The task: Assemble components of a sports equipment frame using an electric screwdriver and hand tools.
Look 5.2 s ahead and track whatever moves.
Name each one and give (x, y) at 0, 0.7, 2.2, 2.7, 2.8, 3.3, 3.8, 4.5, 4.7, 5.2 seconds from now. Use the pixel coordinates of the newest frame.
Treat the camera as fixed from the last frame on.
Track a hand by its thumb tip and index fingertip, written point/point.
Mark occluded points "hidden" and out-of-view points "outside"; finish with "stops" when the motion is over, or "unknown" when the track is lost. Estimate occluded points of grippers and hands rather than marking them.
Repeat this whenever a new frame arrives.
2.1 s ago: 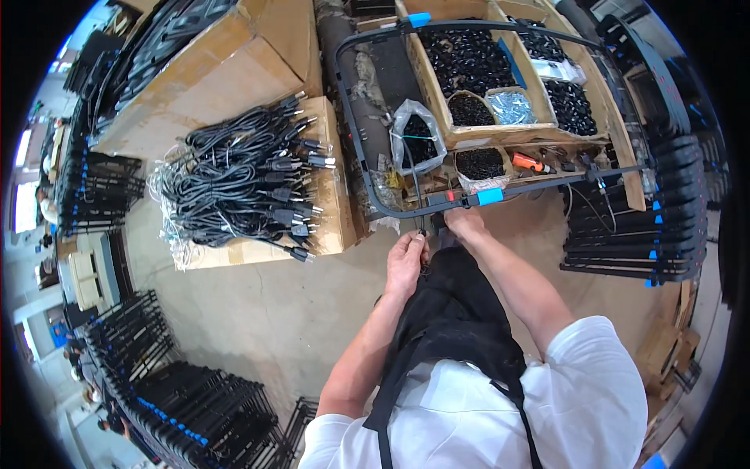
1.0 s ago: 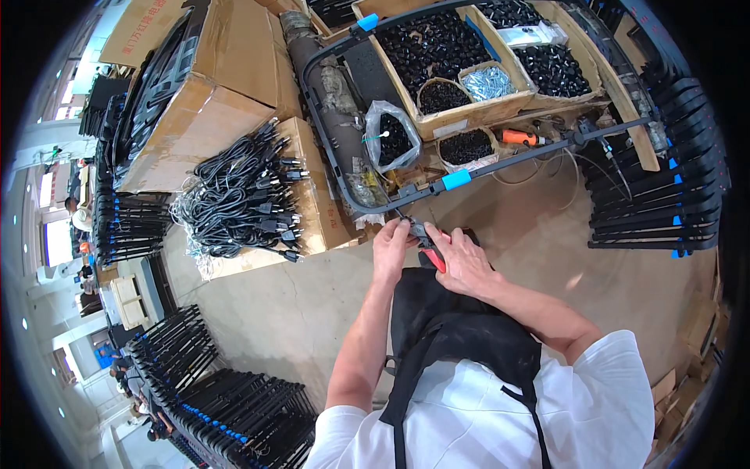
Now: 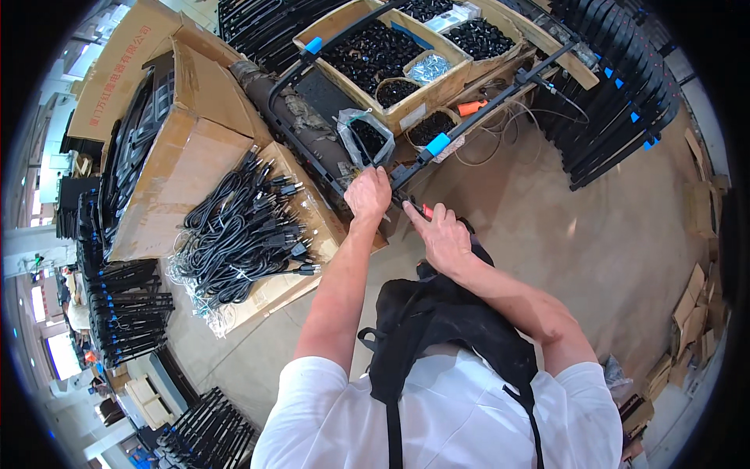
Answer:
red-handled cutting pliers: (420, 209) (421, 216) (420, 168) stops
black vented plastic cover: hidden hidden (114, 185) (111, 171) (107, 165) (137, 91) (315, 123) (322, 137) (316, 135) (316, 135)
left hand: (380, 168)/(375, 181) (378, 166)/(372, 180) (103, 241)/(114, 241) (99, 196)/(101, 194) (95, 196)/(100, 191) (86, 234)/(93, 227) (209, 83)/(224, 84) (352, 169)/(327, 160) (422, 128)/(421, 127) (432, 155)/(439, 152)
right hand: (432, 232)/(408, 205) (431, 239)/(413, 197) (492, 182)/(490, 180) (477, 193)/(474, 186) (475, 194)/(472, 188) outside (374, 152)/(371, 153) (366, 128)/(370, 120) (464, 81)/(459, 82) (497, 144)/(495, 153)

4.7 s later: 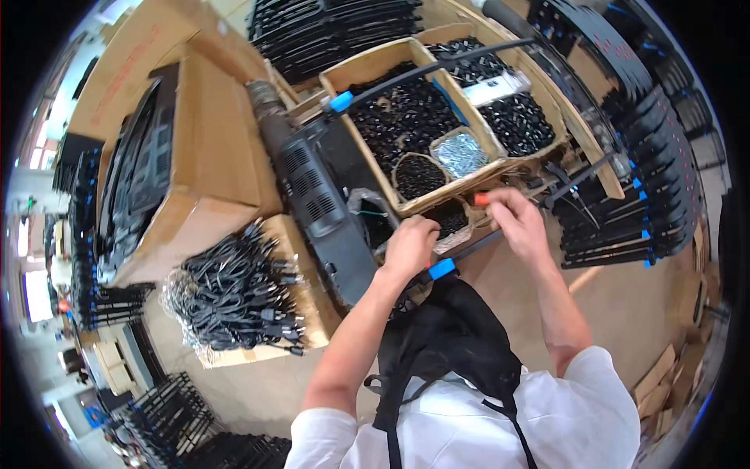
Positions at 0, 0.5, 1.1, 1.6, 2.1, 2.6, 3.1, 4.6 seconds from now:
black vented plastic cover: (326, 220) (326, 220) (326, 220) (326, 220) (326, 220) (326, 220) (326, 220) (341, 221)
orange power screwdriver: (484, 199) (484, 199) (498, 197) (542, 231) (578, 247) (518, 215) (400, 248) (290, 198)
handful of small black screws: hidden hidden hidden (440, 224) (449, 218) (432, 241) (374, 260) hidden
left hand: (432, 235)/(432, 230) (435, 239)/(443, 234) (444, 224)/(445, 226) (445, 216)/(447, 221) (454, 204)/(458, 208) (422, 221)/(432, 220) (351, 244)/(362, 243) (345, 267)/(335, 267)
right hand: (491, 209)/(486, 203) (501, 249)/(496, 256) (482, 193)/(485, 201) (521, 230)/(522, 222) (550, 255)/(553, 228) (493, 232)/(491, 192) (398, 260)/(386, 224) (302, 214)/(287, 190)

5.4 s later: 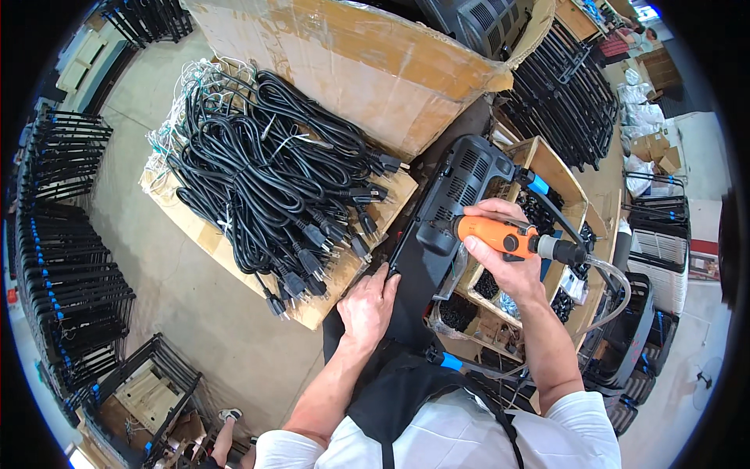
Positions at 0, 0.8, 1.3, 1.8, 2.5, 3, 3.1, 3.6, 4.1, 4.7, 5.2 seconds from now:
orange power screwdriver: (500, 237) (493, 235) (477, 232) (487, 233) (477, 222) (481, 225) (486, 225) (492, 225) (489, 228) (484, 224) (478, 226)
left hand: (396, 280)/(383, 266) (397, 280)/(386, 268) (400, 281)/(388, 271) (410, 284)/(399, 276) (404, 280)/(394, 271) (405, 280)/(393, 270) (406, 281)/(392, 272) (415, 283)/(400, 283) (415, 286)/(400, 283) (415, 285)/(401, 283) (409, 283)/(394, 286)
right hand: (467, 243)/(482, 206) (462, 242)/(475, 205) (445, 243)/(454, 206) (458, 243)/(467, 204) (446, 233)/(450, 202) (451, 236)/(451, 204) (455, 237)/(456, 203) (473, 238)/(484, 200) (467, 241)/(481, 200) (461, 238)/(469, 202) (450, 239)/(448, 212)

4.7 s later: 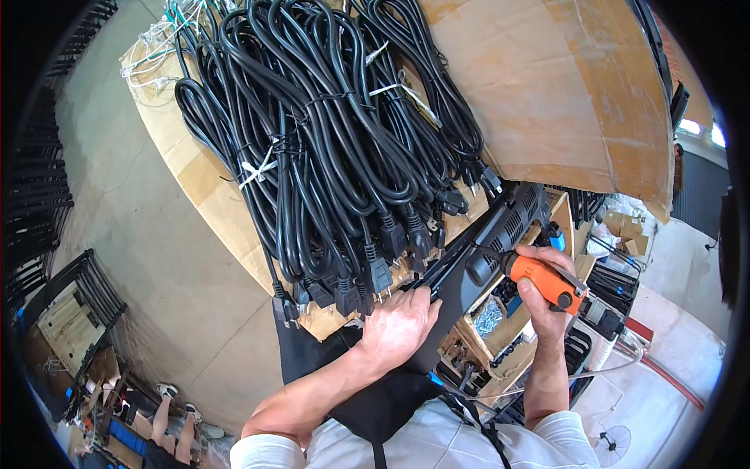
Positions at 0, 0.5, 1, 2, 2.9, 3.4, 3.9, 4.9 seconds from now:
black vented plastic cover: (475, 272) (470, 267) (456, 258) stops
orange power screwdriver: (546, 283) (539, 281) (538, 284) (462, 433) (445, 435) (452, 412) (447, 406) (441, 416)
handful of small black screws: hidden hidden hidden (384, 389) (385, 385) (374, 385) (373, 377) (378, 368)
left hand: (437, 306)/(424, 300) (430, 301)/(415, 300) (375, 334)/(376, 326) (404, 375)/(407, 380) (401, 367)/(405, 373) (393, 371)/(396, 372) (391, 360)/(393, 365) (387, 344)/(393, 357)
right hand: (519, 286)/(538, 254) (506, 281)/(517, 255) (514, 284)/(531, 252) (447, 432)/(470, 414) (426, 431)/(452, 416) (436, 405)/(454, 392) (429, 404)/(442, 389) (418, 412)/(441, 393)

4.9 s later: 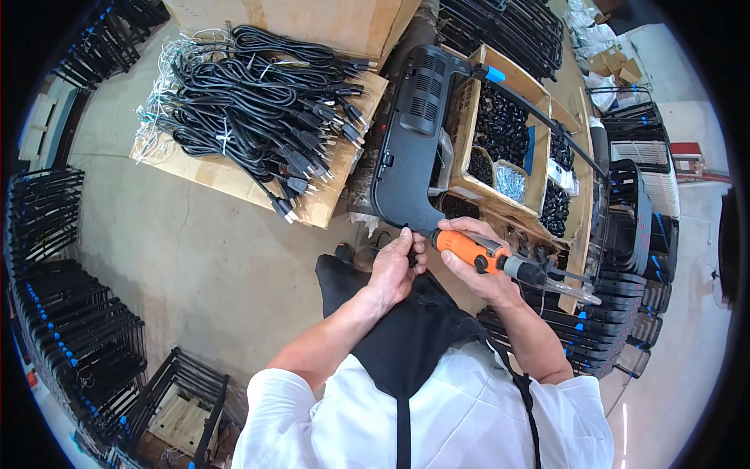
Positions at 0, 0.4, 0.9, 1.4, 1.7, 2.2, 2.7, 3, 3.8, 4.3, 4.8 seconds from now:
orange power screwdriver: (472, 251) (451, 238) (450, 239) (470, 216) (443, 191) (428, 182) (467, 171) (539, 140) (515, 53) (504, 48) (501, 50)
handful of small black screws: (412, 257) (397, 268) (393, 258) (400, 224) (402, 225) (396, 224) (390, 224) (453, 152) (481, 118) hidden hidden
left hand: (406, 231)/(419, 240) (400, 243)/(412, 241) (394, 230)/(405, 236) (393, 196)/(407, 199) (392, 200)/(410, 204) (402, 224)/(414, 229) (390, 189)/(401, 200) (449, 122)/(460, 131) (477, 99)/(485, 104) (469, 91)/(475, 99) (460, 86)/(470, 93)
right hand: (447, 258)/(453, 225) (429, 247)/(429, 224) (427, 247)/(428, 222) (440, 222)/(447, 186) (416, 198)/(422, 163) (402, 193)/(400, 170) (439, 182)/(445, 145) (515, 143)/(522, 112) (500, 53)/(500, 41) (491, 53)/(489, 45) (487, 55)/(486, 48)

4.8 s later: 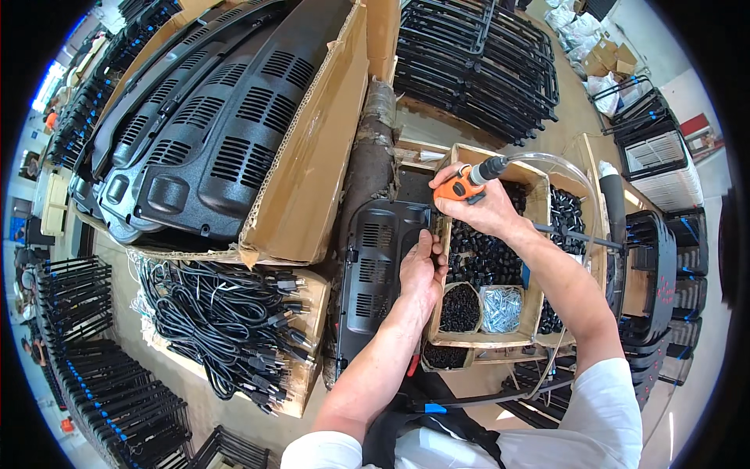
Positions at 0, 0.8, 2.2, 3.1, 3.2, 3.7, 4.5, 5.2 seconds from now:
orange power screwdriver: (459, 186) (448, 176) (426, 209) (375, 207) (373, 206) (568, 417) (491, 365) (500, 379)
handful of small black screws: hidden (429, 238) (389, 249) (403, 329) (402, 342) (437, 357) hidden hidden
left hand: (422, 232)/(436, 238) (412, 214)/(425, 213) (366, 230)/(377, 226) (392, 310)/(404, 307) (393, 322)/(406, 319) (442, 341)/(450, 343) (462, 392)/(435, 387) (464, 404)/(456, 402)
right hand: (440, 206)/(439, 188) (419, 195)/(420, 162) (392, 238)/(388, 196) (351, 238)/(348, 217) (352, 236)/(348, 210) (546, 428)/(572, 395) (498, 366)/(495, 362) (494, 190)/(501, 196)

